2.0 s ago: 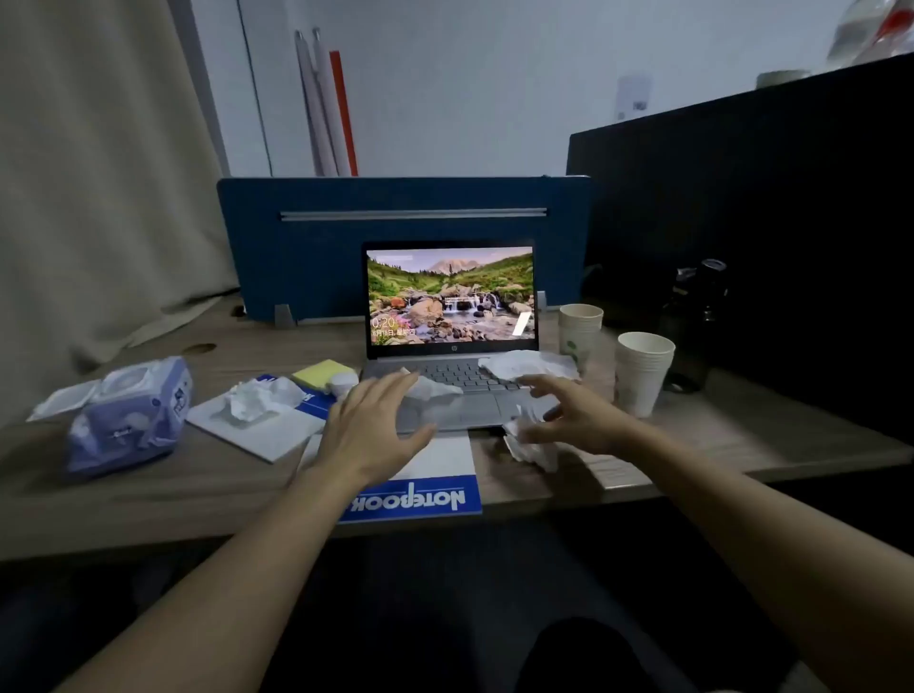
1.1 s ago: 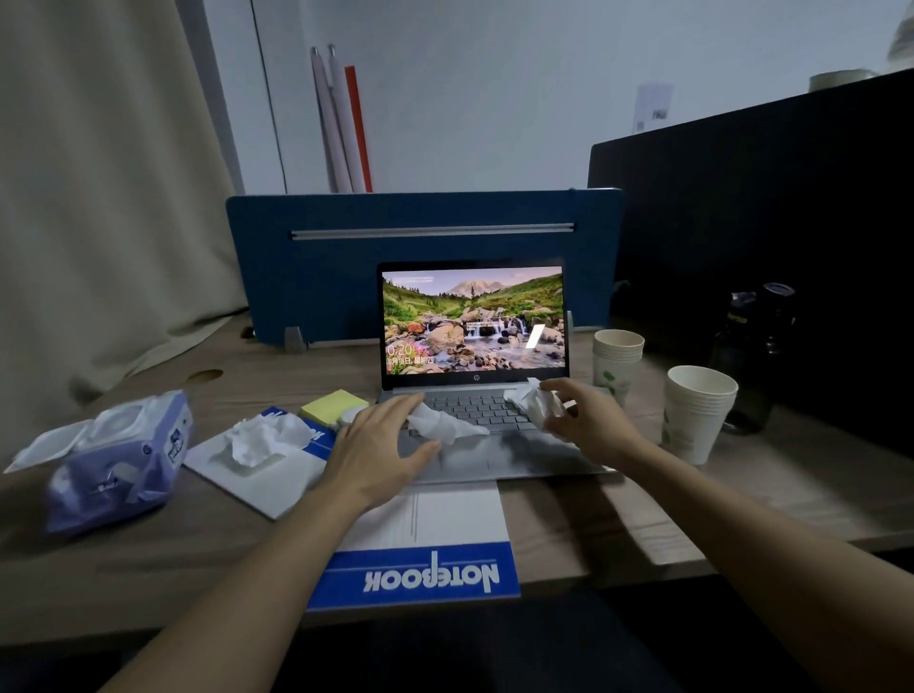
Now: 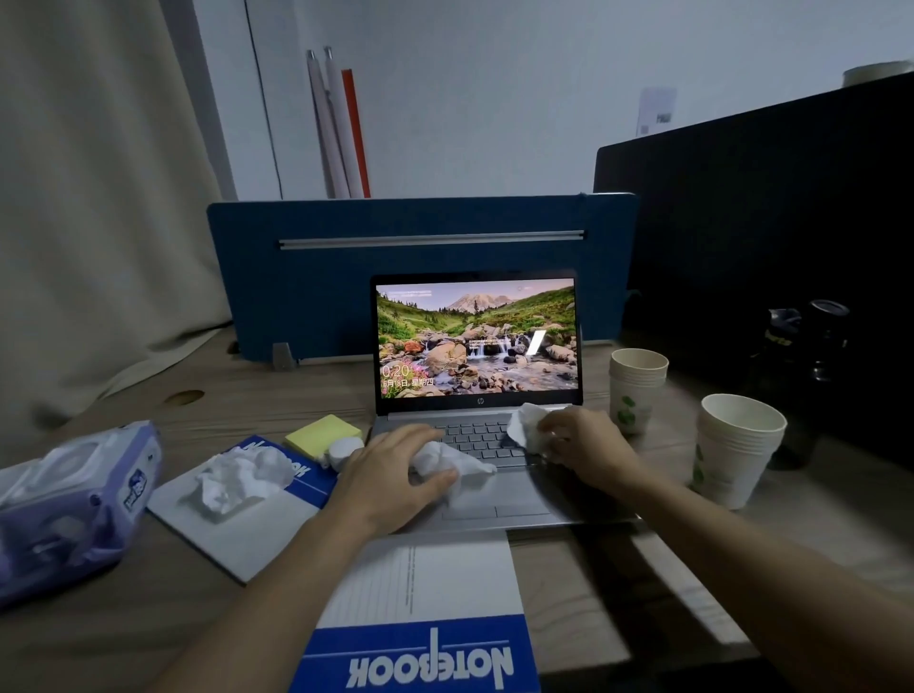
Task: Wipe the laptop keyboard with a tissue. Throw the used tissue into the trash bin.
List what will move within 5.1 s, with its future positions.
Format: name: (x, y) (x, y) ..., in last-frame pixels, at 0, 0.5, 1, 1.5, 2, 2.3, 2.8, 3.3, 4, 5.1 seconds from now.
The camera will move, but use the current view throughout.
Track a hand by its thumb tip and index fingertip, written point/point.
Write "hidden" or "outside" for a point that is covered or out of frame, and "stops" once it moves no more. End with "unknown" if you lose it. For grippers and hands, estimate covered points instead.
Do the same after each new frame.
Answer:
crumpled white tissue: (530, 427) (456, 424) (381, 453) (393, 453) (393, 442) (383, 436) (450, 470) (654, 551) outside outside
crumpled white tissue: (243, 479) (243, 479) (243, 479) (272, 471) (272, 471) (333, 449) hidden hidden hidden hidden
left hand: (454, 466)/(441, 429) (411, 480)/(399, 429) (320, 495)/(307, 440) (291, 481)/(277, 440) (267, 468)/(276, 453) (329, 444)/(336, 428) (415, 465)/(427, 413) (613, 513)/(608, 451) outside outside
right hand: (551, 449)/(537, 436) (479, 431)/(462, 413) (394, 483)/(396, 457) (432, 468)/(408, 460) (416, 458)/(411, 417) (401, 447)/(402, 412) (482, 462)/(453, 429) (683, 514)/(632, 464) outside outside

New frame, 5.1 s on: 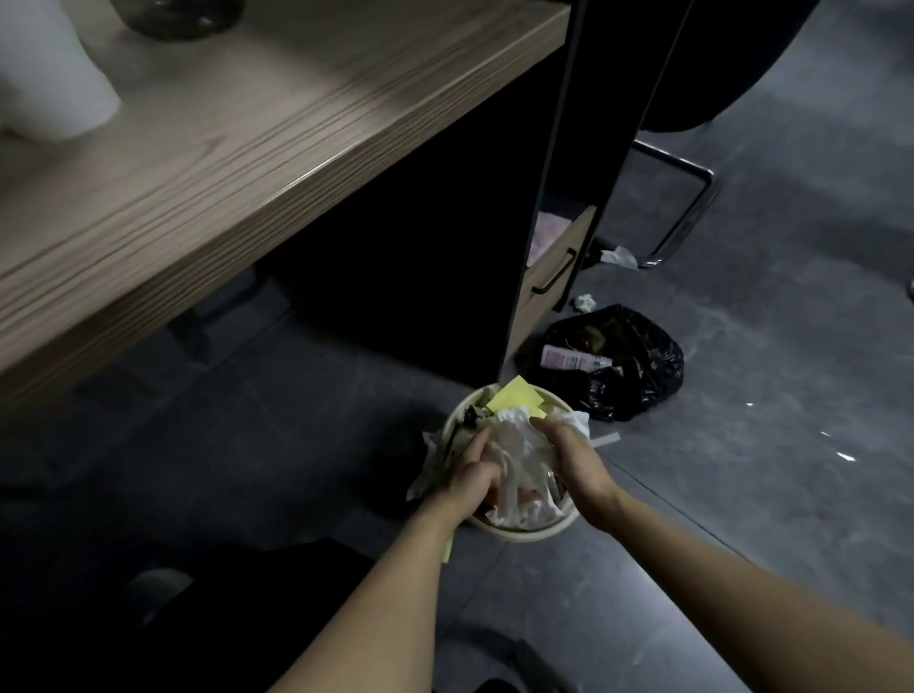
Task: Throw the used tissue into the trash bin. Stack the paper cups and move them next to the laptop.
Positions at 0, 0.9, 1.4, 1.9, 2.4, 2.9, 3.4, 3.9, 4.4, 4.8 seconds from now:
crumpled white tissue: (523, 466) (509, 486) (509, 486) (509, 486) hidden hidden hidden hidden hidden hidden
stack of white paper cups: (46, 69) (46, 69) (46, 69) (46, 69) (46, 69) outside outside outside outside outside
left hand: (500, 480)/(499, 427) (495, 458)/(495, 404) (410, 434)/(412, 379) outside outside outside outside outside outside outside
right hand: (538, 419)/(517, 429) (550, 405)/(520, 414) (512, 368)/(472, 376) (210, 196)/(164, 185) (65, 83)/(92, 3) outside outside outside outside outside

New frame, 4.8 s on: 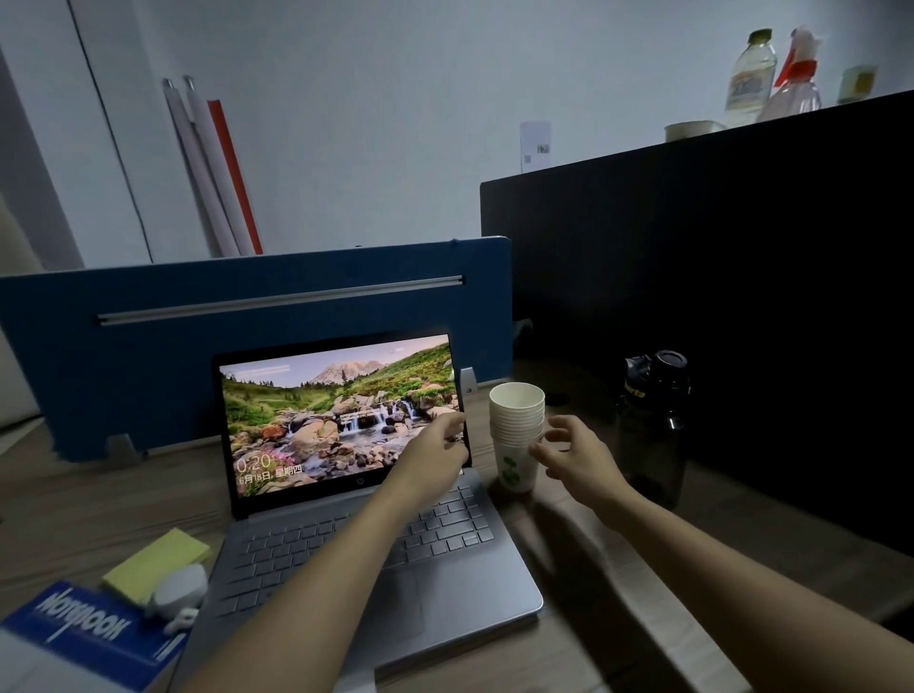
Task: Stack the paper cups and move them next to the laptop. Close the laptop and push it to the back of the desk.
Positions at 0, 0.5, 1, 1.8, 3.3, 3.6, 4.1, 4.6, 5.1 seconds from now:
silver HP laptop: (354, 490) (354, 490) (354, 490) (365, 491) (348, 576) (359, 561) (361, 569) (360, 543) (357, 486)
left hand: (460, 444)/(466, 411) (421, 440)/(427, 406) (305, 389)/(311, 356) (265, 364)/(276, 336) (213, 649)/(253, 563) (257, 692)/(274, 602) outside/(282, 622) (277, 644)/(284, 585) (286, 554)/(304, 521)
right hand: (530, 444)/(546, 419) (515, 441)/(546, 410) (432, 357)/(450, 331) (372, 347)/(385, 325) (436, 589)/(425, 510) (432, 651)/(428, 561) (433, 655)/(430, 587) (438, 591)/(427, 561) (424, 517)/(413, 504)

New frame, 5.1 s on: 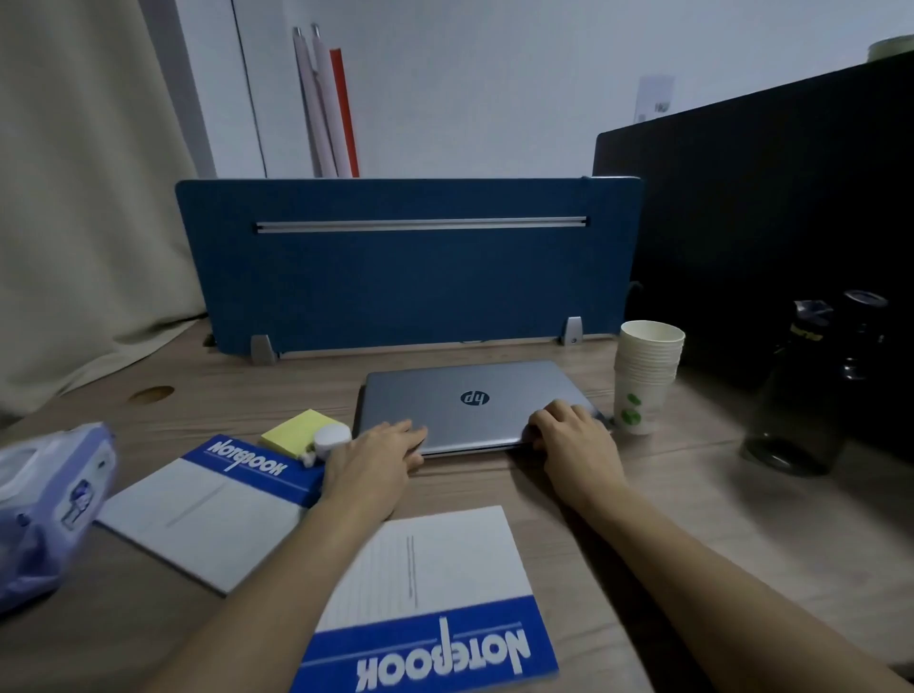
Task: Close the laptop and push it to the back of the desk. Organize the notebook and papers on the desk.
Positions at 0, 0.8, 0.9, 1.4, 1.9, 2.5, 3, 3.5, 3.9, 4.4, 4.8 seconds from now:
silver HP laptop: (476, 402) (463, 367) stops
blue and white notebook: (421, 594) (421, 594) (421, 594) (421, 594) (421, 594) (421, 594) (459, 576) (472, 510) (412, 497) (361, 501) (362, 465)
blue and white notebook: (217, 507) (217, 507) (217, 507) (217, 507) (186, 537) (150, 548) stops
left hand: (412, 448)/(427, 423) (403, 404)/(417, 386) (405, 404)/(416, 386) (409, 404)/(417, 392) (385, 426)/(398, 411) (378, 552)/(363, 502) (371, 549)/(365, 508) (368, 537)/(364, 489) (308, 496)/(303, 461) (251, 500)/(234, 486) (266, 503)/(236, 483)
right hand: (542, 439)/(529, 426) (510, 390)/(504, 380) (510, 390)/(503, 379) (503, 399)/(500, 398) (482, 445)/(477, 440) (465, 507)/(465, 496) (497, 557)/(514, 531) (524, 493)/(546, 496) (490, 477)/(496, 488) (450, 487)/(453, 486) (433, 504)/(432, 488)

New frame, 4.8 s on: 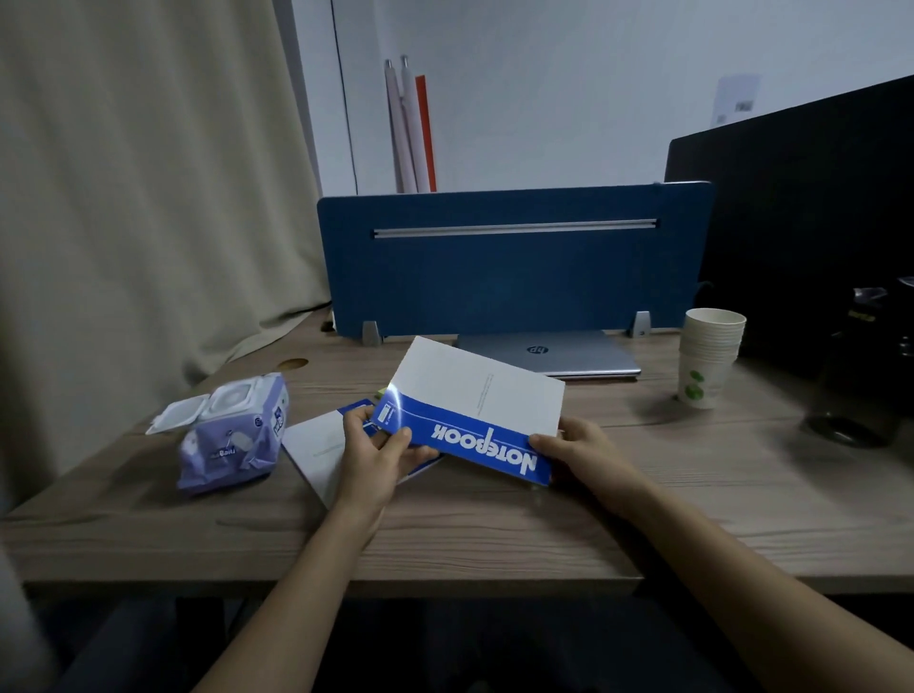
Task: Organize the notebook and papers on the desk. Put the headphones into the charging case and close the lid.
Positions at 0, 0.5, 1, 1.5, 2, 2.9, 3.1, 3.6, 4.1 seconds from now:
blue and white notebook: (470, 409) (468, 429) (460, 439) (374, 442) (378, 458) (384, 446) stops
white earbud charging case: (440, 390) (440, 390) (440, 390) (440, 390) (440, 390) (440, 390) (440, 390) (440, 390) (468, 392)
left hand: (407, 425)/(386, 411) (389, 399)/(414, 402) (411, 428)/(412, 406) (330, 448)/(326, 434) (343, 455)/(322, 431) (352, 434)/(353, 415) (361, 436)/(364, 419) (441, 397)/(434, 375) (459, 403)/(456, 381)
right hand: (525, 437)/(523, 428) (556, 404)/(542, 414) (503, 380)/(511, 376) (401, 410)/(404, 395) (410, 424)/(411, 418) (428, 425)/(419, 415) (458, 408)/(450, 399) (482, 396)/(476, 390) (486, 389)/(477, 383)

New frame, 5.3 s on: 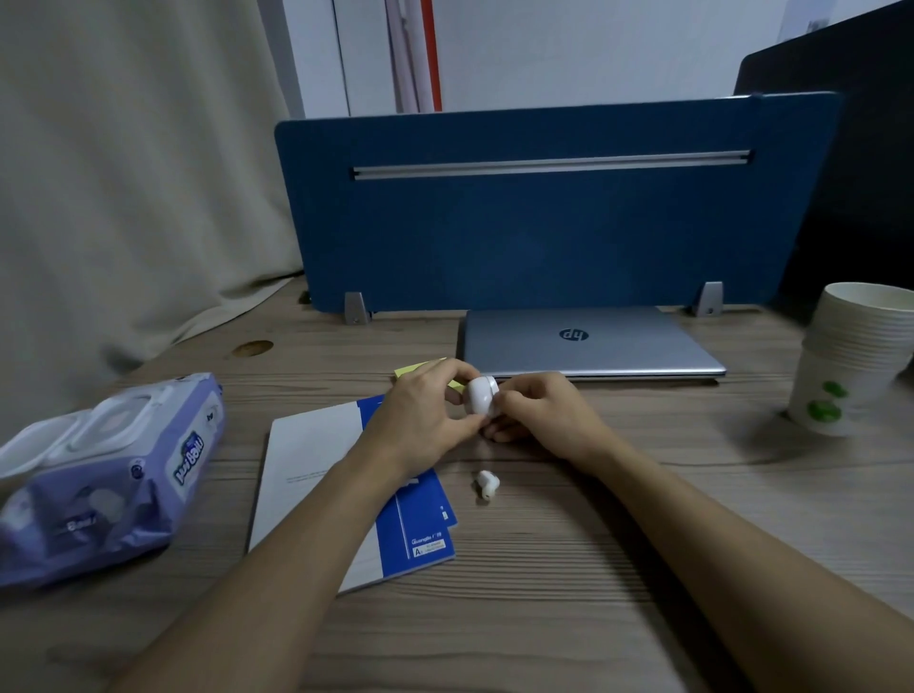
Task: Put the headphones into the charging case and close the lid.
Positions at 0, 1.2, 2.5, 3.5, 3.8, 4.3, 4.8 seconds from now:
white earbud charging case: (483, 394) (501, 414) stops
white wireless earbud: (488, 484) (488, 484) (485, 482) (513, 401) (510, 410) stops
left hand: (492, 414)/(482, 381) (486, 436)/(487, 416) (429, 431)/(423, 416) (433, 419)/(427, 404) (431, 416)/(423, 401) (438, 425)/(433, 391) (453, 414)/(450, 401)
right hand: (496, 404)/(483, 414) (523, 389)/(519, 388) (483, 492)/(473, 473) (526, 401)/(505, 389) (524, 405)/(505, 387) (558, 391)/(540, 379) (555, 396)/(538, 389)

